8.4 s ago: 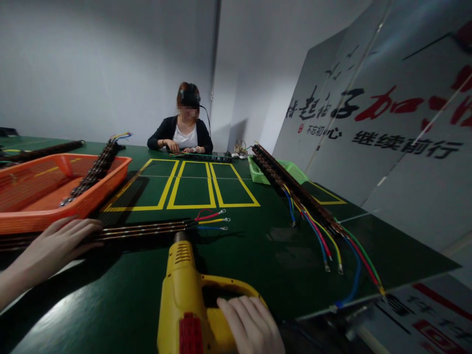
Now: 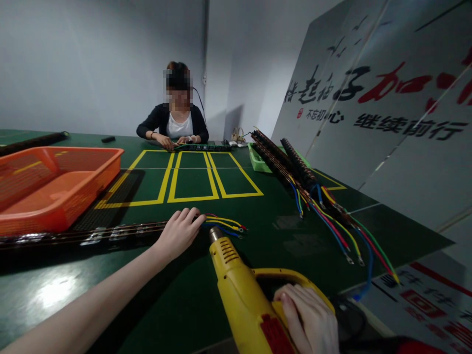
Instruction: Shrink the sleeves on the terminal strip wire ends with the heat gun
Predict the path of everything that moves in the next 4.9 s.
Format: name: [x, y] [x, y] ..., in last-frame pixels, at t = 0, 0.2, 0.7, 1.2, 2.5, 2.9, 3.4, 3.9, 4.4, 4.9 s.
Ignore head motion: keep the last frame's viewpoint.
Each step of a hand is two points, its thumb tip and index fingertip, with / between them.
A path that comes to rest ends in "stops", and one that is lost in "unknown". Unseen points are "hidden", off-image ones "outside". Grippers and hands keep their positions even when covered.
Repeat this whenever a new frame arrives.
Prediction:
yellow heat gun: [243, 293] [235, 295] [226, 276] [204, 275] [223, 279] [199, 284] [230, 281] [221, 280] [186, 281] [207, 281]
black terminal strip with colored wires: [100, 238] [99, 239] [95, 239] [94, 238] [82, 238] [84, 235] [84, 232] [84, 232] [84, 233] [80, 234]
left hand: [198, 225]/[204, 218] [198, 224]/[203, 218] [195, 221]/[201, 212] [192, 218]/[201, 209] [191, 214]/[198, 212] [191, 212]/[197, 211] [196, 214]/[197, 213] [192, 206]/[194, 208] [188, 202]/[189, 208] [188, 202]/[188, 208]
right hand: [283, 296]/[275, 303] [277, 298]/[268, 306] [256, 274]/[253, 279] [234, 284]/[224, 270] outside/[229, 253] outside/[207, 256] outside/[238, 255] [195, 350]/[233, 253] outside/[198, 256] outside/[218, 253]

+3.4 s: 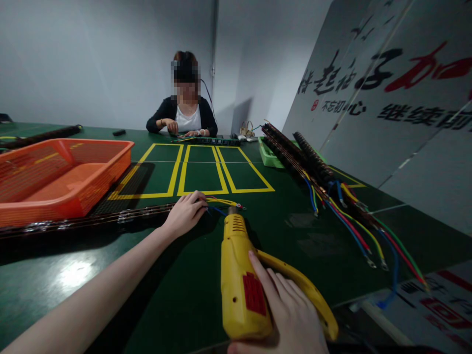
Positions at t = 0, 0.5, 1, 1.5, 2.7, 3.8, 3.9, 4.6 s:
yellow heat gun: [242, 277] [231, 276] [197, 275] [217, 276] [195, 271] [228, 274] [223, 273] [202, 275]
left hand: [206, 208]/[208, 207] [203, 200]/[204, 202] [199, 196]/[200, 202] [199, 196]/[199, 202] [200, 202]/[207, 200] [203, 206]/[208, 207] stops
right hand: [229, 353]/[253, 252] [209, 346]/[248, 250] outside/[211, 251] outside/[232, 249] [159, 348]/[210, 248] [209, 336]/[246, 252] [202, 340]/[243, 253] outside/[219, 249]

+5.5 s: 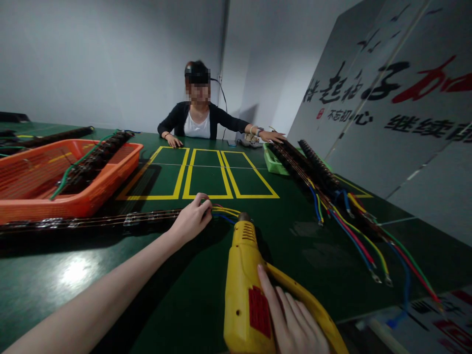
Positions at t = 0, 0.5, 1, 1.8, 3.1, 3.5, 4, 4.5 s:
yellow heat gun: [246, 289] [221, 285] [216, 284] [242, 282] [236, 275] [222, 274] [205, 276] [236, 277]
right hand: [247, 328]/[270, 274] outside/[240, 264] outside/[230, 259] [223, 347]/[265, 268] [219, 333]/[254, 254] [196, 335]/[239, 252] outside/[227, 252] [215, 341]/[256, 255]

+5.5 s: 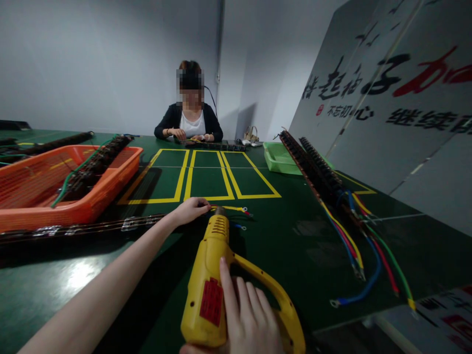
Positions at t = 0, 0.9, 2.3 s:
yellow heat gun: [209, 283] [199, 275] [233, 269]
right hand: outside/[235, 259] [165, 343]/[214, 253] [210, 317]/[250, 253]

